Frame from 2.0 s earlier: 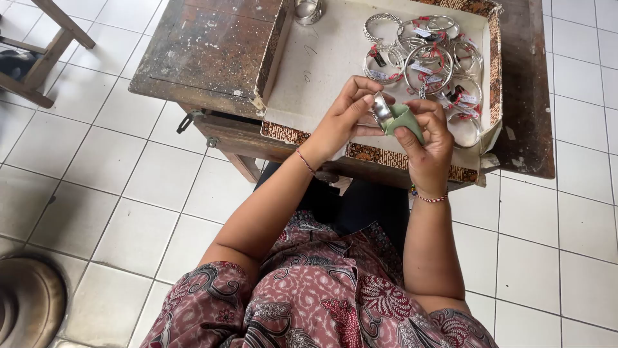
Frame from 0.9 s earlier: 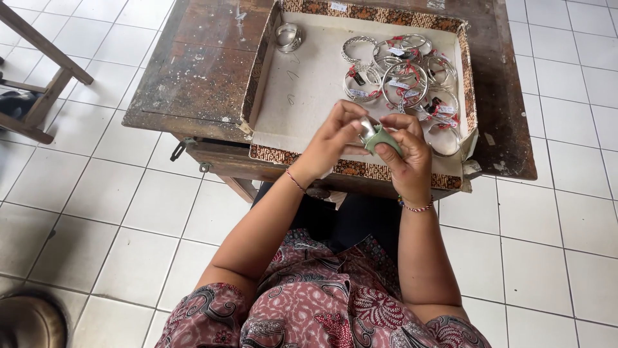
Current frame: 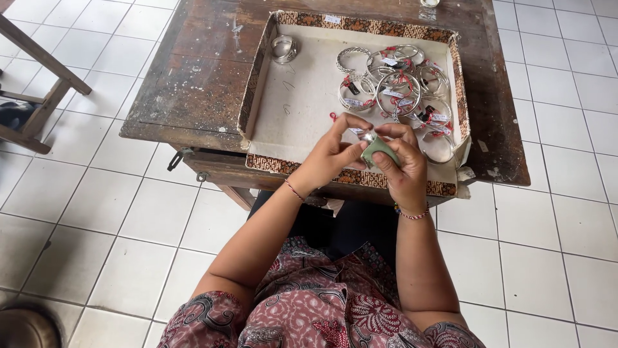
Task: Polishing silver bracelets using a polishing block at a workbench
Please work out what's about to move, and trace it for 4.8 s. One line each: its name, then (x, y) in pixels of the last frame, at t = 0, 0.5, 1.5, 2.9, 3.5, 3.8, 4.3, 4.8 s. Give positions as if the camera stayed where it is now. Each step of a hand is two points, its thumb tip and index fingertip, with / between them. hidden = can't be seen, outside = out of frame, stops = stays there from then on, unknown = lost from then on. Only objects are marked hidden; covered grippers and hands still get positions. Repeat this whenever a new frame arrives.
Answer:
left hand: (365, 143)/(368, 125) (362, 141)/(363, 126) (348, 134)/(354, 119) (366, 144)/(364, 122) (364, 141)/(367, 119) (363, 140)/(372, 125) (358, 137)/(371, 129) (355, 140)/(362, 135)

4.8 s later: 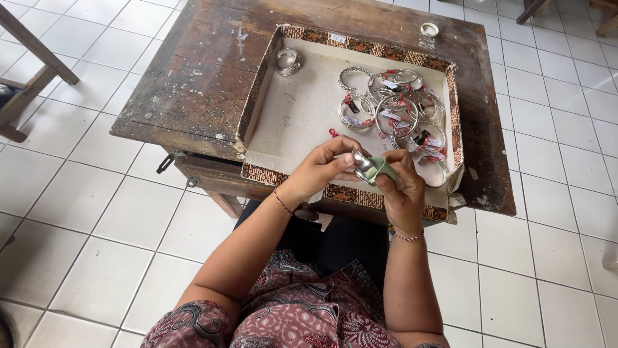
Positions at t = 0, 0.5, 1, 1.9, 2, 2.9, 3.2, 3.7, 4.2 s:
right hand: (379, 175)/(377, 176) (373, 180)/(369, 180) (366, 180)/(369, 179) (366, 182)/(369, 180) (367, 181)/(369, 178) (368, 182)/(370, 179) (367, 182)/(370, 181) stops

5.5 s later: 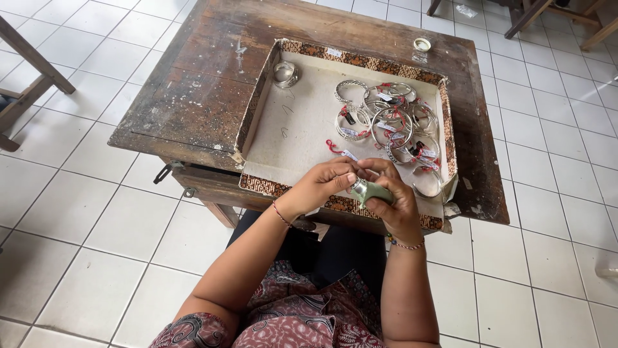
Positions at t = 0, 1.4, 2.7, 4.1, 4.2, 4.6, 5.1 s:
wide silver cuff bracelet: (358, 186) (352, 173) (354, 175) (353, 170) (354, 170) (353, 170) (358, 174)
left hand: (358, 177)/(356, 191) (346, 162)/(355, 166) (349, 167)/(356, 168) (344, 160)/(351, 164) (346, 161)/(352, 164) (345, 159)/(349, 164) (352, 169)/(356, 170)
right hand: (365, 202)/(369, 202) (360, 195)/(361, 190) (359, 193)/(362, 186) (367, 191)/(367, 187) stops

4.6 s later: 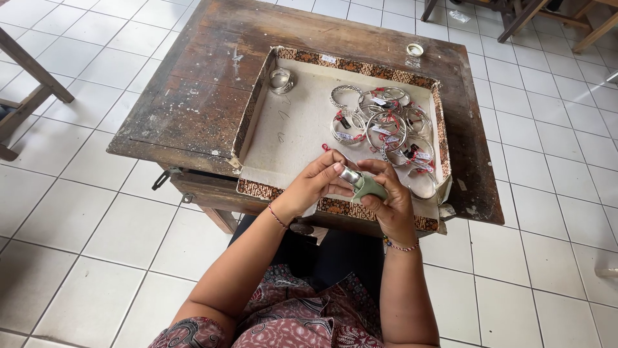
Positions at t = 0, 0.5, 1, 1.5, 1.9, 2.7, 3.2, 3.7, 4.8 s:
left hand: (340, 164)/(345, 170) (348, 174)/(352, 175) (348, 175)/(351, 176) (340, 167)/(344, 173) (342, 166)/(345, 172) (339, 165)/(346, 172) (339, 165)/(345, 171) (345, 172)/(351, 165) (341, 169)/(353, 169)
right hand: (363, 197)/(363, 190) (362, 197)/(365, 192) (361, 198)/(365, 192) (363, 195)/(364, 192) (363, 195)/(365, 191) (366, 193)/(367, 189) (374, 190)/(368, 193) (369, 193)/(367, 196) (358, 199)/(361, 195)

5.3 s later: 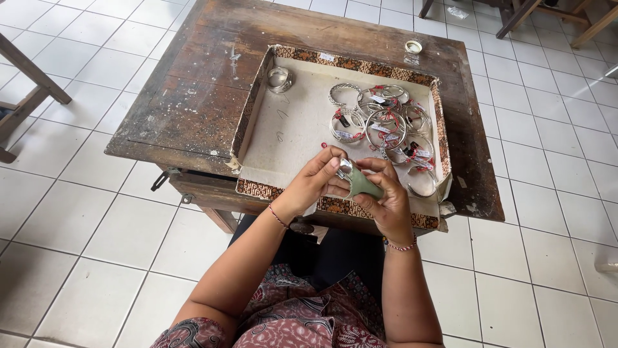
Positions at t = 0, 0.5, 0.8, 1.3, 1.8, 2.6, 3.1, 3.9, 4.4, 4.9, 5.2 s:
wide silver cuff bracelet: (345, 169) (350, 173) (343, 169) (348, 173) (350, 178) (346, 180) (353, 180) (356, 175) stops
left hand: (337, 162)/(348, 163) (344, 169)/(351, 167) (335, 162)/(344, 163) (339, 167)/(349, 163) (350, 177)/(354, 157) (344, 167)/(350, 148) (354, 176)/(359, 160) (350, 170)/(355, 159) (357, 178)/(354, 160) (351, 168)/(349, 156) (357, 178)/(352, 162)
right hand: (353, 196)/(358, 189) (356, 194)/(361, 187) (355, 193)/(360, 185) (360, 195)/(361, 188) (362, 192)/(364, 193) (358, 190)/(361, 191) (364, 189)/(369, 197) (368, 188)/(370, 196) (366, 188)/(370, 196) (366, 188)/(364, 188) (367, 187)/(368, 196)

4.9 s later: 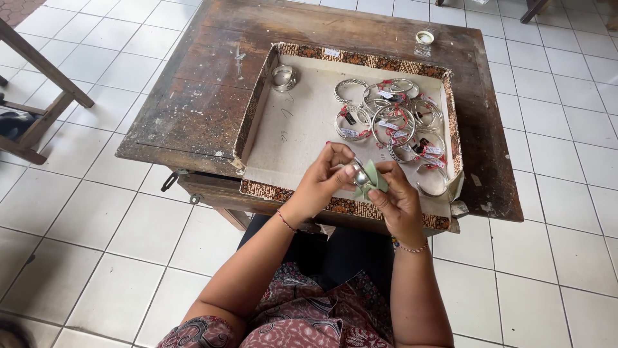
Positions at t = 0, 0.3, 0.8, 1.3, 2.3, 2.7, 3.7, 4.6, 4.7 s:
right hand: (368, 190)/(367, 190) (370, 189)/(372, 198) (371, 190)/(369, 197) (370, 188)/(369, 192) (371, 188)/(374, 190) (369, 188)/(371, 189) (371, 186)/(372, 186) (370, 186)/(371, 186) (381, 183)/(379, 185)

